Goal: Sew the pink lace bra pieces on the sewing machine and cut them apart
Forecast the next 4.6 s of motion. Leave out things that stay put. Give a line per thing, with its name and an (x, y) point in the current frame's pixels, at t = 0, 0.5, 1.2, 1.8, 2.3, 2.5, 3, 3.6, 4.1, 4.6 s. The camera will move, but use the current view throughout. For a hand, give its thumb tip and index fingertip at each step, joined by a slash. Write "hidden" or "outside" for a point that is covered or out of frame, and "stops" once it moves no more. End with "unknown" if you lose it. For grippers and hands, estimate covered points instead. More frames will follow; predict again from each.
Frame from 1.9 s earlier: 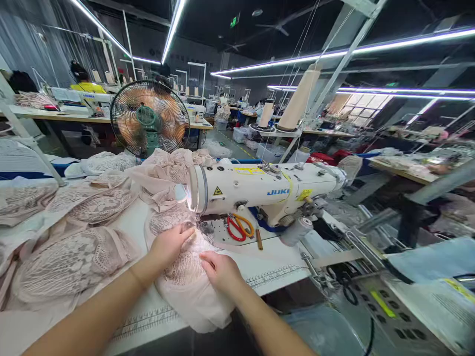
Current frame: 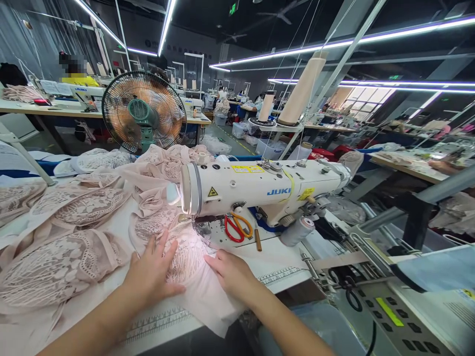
pink lace bra piece: (180, 259) (178, 243) (175, 228) (173, 220) (171, 213) (171, 208) (170, 204) (170, 202) (170, 210) (168, 209)
left hand: (179, 286)/(175, 243) (171, 261)/(171, 223) (176, 254)/(182, 244) (183, 259)/(181, 241) (179, 244)/(178, 228) (179, 238)/(178, 223) (177, 225)/(176, 217) (183, 222)/(185, 224) (193, 249)/(197, 244) (191, 245)/(195, 242)
right hand: (215, 269)/(205, 262) (210, 260)/(198, 246) (210, 260)/(198, 244) (213, 262)/(201, 249) (213, 263)/(203, 254) (214, 265)/(202, 253) (215, 266)/(203, 254) (212, 262)/(201, 253) (207, 255)/(199, 247) (208, 255)/(201, 250)

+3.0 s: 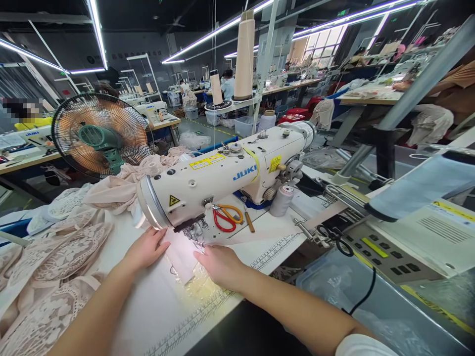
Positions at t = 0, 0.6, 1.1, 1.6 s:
left hand: (167, 241)/(167, 232) (171, 236)/(174, 237) (187, 260)/(190, 253) (184, 256)/(189, 251)
right hand: (214, 267)/(200, 260) (210, 264)/(199, 259) (203, 259)/(195, 254) (203, 260)/(197, 256)

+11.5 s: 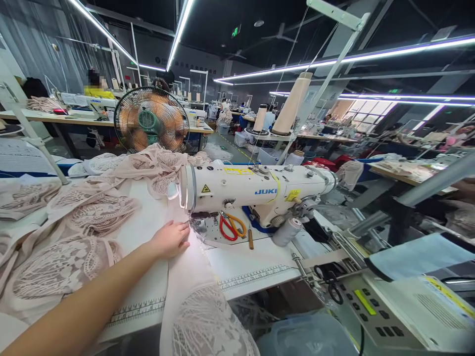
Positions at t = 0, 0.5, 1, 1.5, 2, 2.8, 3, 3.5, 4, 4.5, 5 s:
pink lace bra piece: (199, 311) (195, 305) (189, 291) (182, 272) (177, 267) (172, 265) (166, 266) (168, 276) (167, 262) (160, 256) (158, 251)
left hand: (187, 243)/(191, 233) (186, 230)/(189, 223) (190, 247)/(191, 253) (194, 243)/(194, 249) (193, 242)/(194, 237) (181, 240)/(188, 231) (177, 245)/(191, 243) (191, 271)/(201, 261) (184, 248)/(195, 251) (182, 235)/(191, 238) (182, 224)/(189, 226)

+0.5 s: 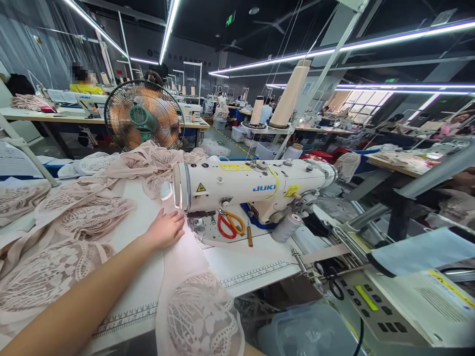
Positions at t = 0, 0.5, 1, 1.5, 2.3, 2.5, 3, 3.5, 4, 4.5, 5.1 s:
pink lace bra piece: (194, 307) (187, 294) (179, 276) (173, 270) (169, 268) (162, 270) (165, 279) (164, 265) (157, 258) (155, 253) (157, 257)
left hand: (183, 231)/(186, 223) (187, 249)/(188, 254) (191, 244)/(192, 249) (190, 243)/(192, 236) (178, 241)/(186, 231) (174, 246)/(188, 244) (189, 272)/(199, 262) (182, 249)/(192, 251) (179, 235)/(188, 238) (178, 224)/(186, 226) (173, 245)/(172, 251)

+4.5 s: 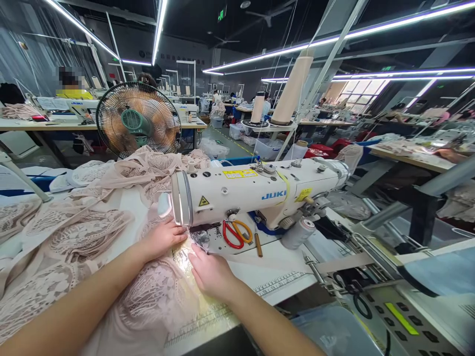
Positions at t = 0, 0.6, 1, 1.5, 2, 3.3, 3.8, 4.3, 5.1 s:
pink lace bra piece: (156, 272) (158, 278) (154, 288) (172, 276) (177, 277) (174, 271) (178, 262) (177, 250) (176, 235)
left hand: (180, 236)/(188, 237) (176, 262)/(175, 269) (176, 275)/(168, 271) (168, 249)/(173, 249) (178, 255)/(186, 250) (181, 239)/(184, 238) (173, 285)/(175, 250) (170, 258)/(174, 229) unknown
right hand: (194, 270)/(190, 257) (204, 260)/(195, 258) (197, 311)/(190, 282) (195, 279)/(196, 293) (202, 275)/(196, 261) (196, 263)/(192, 255) (211, 274)/(203, 272) (208, 270)/(196, 246) (209, 272)/(197, 256)

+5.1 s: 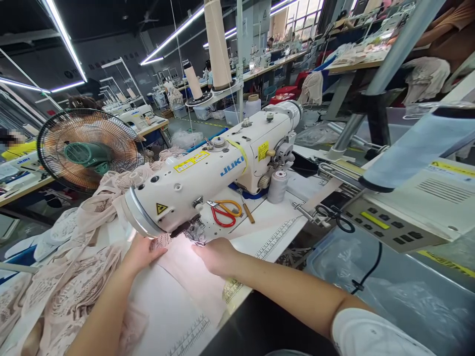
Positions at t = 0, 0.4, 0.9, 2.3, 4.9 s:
pink lace bra piece: (169, 247) (165, 255) (159, 252) (149, 238) (102, 210)
pink lace bra piece: (82, 326) (82, 326) (82, 326) (82, 326) (119, 336)
right hand: (213, 264)/(198, 255) (217, 269)/(215, 271) (231, 278)/(222, 279) (210, 263)/(195, 246) (191, 322)/(188, 316)

